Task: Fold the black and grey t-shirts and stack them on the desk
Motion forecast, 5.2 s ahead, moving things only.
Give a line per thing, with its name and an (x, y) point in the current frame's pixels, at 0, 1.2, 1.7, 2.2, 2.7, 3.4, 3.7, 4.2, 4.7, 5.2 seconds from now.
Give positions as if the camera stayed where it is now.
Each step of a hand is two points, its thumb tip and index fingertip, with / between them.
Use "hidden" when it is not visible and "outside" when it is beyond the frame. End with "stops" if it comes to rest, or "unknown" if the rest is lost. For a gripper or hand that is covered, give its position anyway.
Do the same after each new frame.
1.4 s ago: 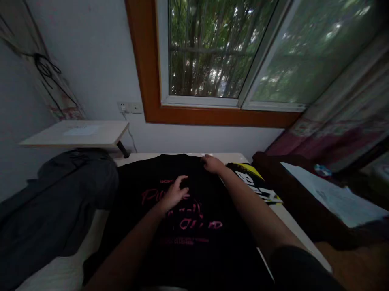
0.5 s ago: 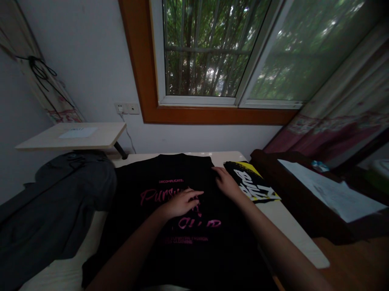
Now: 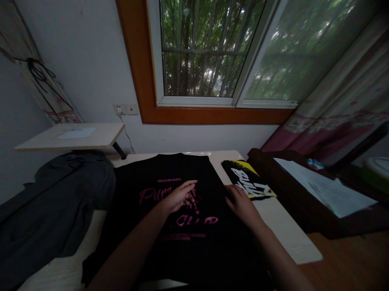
black t-shirt with pink lettering: (174, 214) (174, 213) (174, 215) (175, 215) (174, 214) (174, 215) (174, 214) (175, 213) (178, 206) (178, 205)
left hand: (195, 185)/(198, 182) (195, 236)/(198, 219) (198, 198)/(201, 185) (202, 198)/(206, 200) (190, 190)/(192, 180) (143, 169)/(145, 163) (139, 167)/(141, 159) (137, 162)/(137, 163) (140, 154)/(140, 154) (168, 173)/(167, 165)
right hand: (228, 198)/(224, 188) (217, 196)/(208, 189) (217, 186)/(214, 188) (216, 184)/(210, 183) (197, 170)/(199, 162) (202, 168)/(201, 163) (210, 164)/(211, 161) (211, 163)/(216, 164) (213, 159)/(216, 159) (186, 175)/(188, 165)

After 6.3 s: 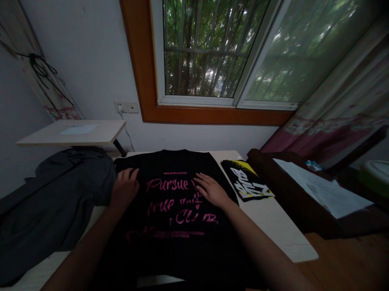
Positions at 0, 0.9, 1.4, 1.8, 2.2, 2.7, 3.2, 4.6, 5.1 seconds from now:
left hand: (137, 181)/(138, 170) (150, 192)/(158, 184) (134, 179)/(139, 175) (154, 183)/(150, 180) (162, 178)/(160, 176) stops

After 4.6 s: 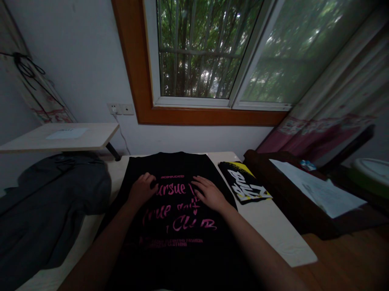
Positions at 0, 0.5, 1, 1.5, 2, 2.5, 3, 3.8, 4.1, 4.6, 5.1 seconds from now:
left hand: (156, 184)/(155, 182) (156, 184)/(155, 184) (156, 185)/(155, 185) (155, 184)/(155, 186) (159, 182)/(159, 184) (145, 171)/(142, 162) (149, 176)/(148, 167) (160, 184)/(161, 185) (163, 183)/(160, 186) (130, 182)/(129, 178) (128, 190)/(129, 182)
right hand: (196, 192)/(191, 183) (197, 191)/(192, 183) (196, 192)/(192, 183) (197, 192)/(192, 183) (197, 192)/(192, 183) (197, 192)/(192, 183) (197, 192)/(191, 184) (197, 192)/(192, 184) (197, 191)/(192, 184) (220, 185)/(220, 179) (222, 190)/(226, 182)

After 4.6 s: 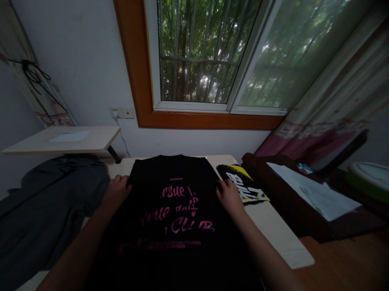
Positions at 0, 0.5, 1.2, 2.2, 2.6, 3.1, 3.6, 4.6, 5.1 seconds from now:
black t-shirt with pink lettering: (173, 213) (173, 212) (179, 208) (179, 208) (179, 208) (179, 209) (179, 209) (176, 204) (173, 202)
left hand: (130, 184)/(129, 180) (128, 192)/(130, 183) (128, 203)/(133, 193) (133, 189)/(134, 181) (133, 184)/(134, 174) (132, 180)/(131, 170) (131, 174)/(126, 168) (136, 172)/(131, 165) (133, 165)/(129, 160)
right hand: (219, 187)/(218, 182) (220, 192)/(224, 185) (221, 171)/(221, 166) (208, 205)/(203, 193) (203, 206)/(197, 201) (206, 211)/(201, 210) (211, 179)/(209, 180) (211, 167)/(213, 160) (210, 163)/(213, 157)

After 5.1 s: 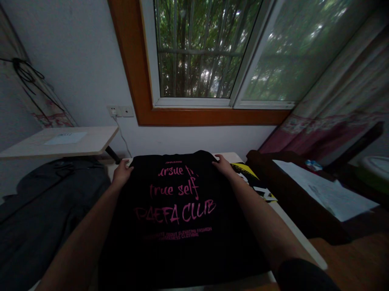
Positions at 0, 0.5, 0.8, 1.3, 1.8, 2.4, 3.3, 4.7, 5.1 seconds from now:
black t-shirt with pink lettering: (175, 204) (175, 205) (176, 207) (173, 203) (173, 203) (173, 205) (172, 201) (171, 209) (171, 211)
left hand: (132, 167)/(128, 161) (132, 186)/(126, 176) (133, 178)/(131, 170) (129, 170)/(132, 168) (125, 187)/(123, 177) (123, 192)/(123, 180) (126, 172)/(130, 167) unknown
right hand: (213, 162)/(216, 156) (220, 174)/(222, 165) (217, 169)/(216, 165) (215, 166)/(212, 162) (220, 182)/(219, 172) (219, 185)/(218, 175) (215, 166)/(212, 165) (243, 216)/(237, 205) (237, 214)/(237, 207)

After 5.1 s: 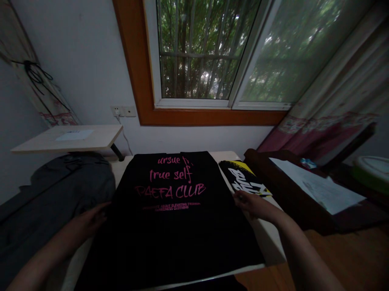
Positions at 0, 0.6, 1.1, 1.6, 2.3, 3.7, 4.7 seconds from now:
left hand: (106, 219)/(110, 207) (114, 211)/(119, 198) (105, 222)/(111, 209) (109, 225)/(114, 210) (106, 225)/(111, 208) (142, 250)/(146, 255) (138, 198)/(137, 186)
right hand: (234, 205)/(234, 199) (210, 210)/(206, 202) (213, 221)/(213, 222) (242, 220)/(235, 209) (247, 215)/(240, 213) (203, 256)/(197, 253) (212, 188)/(212, 179)

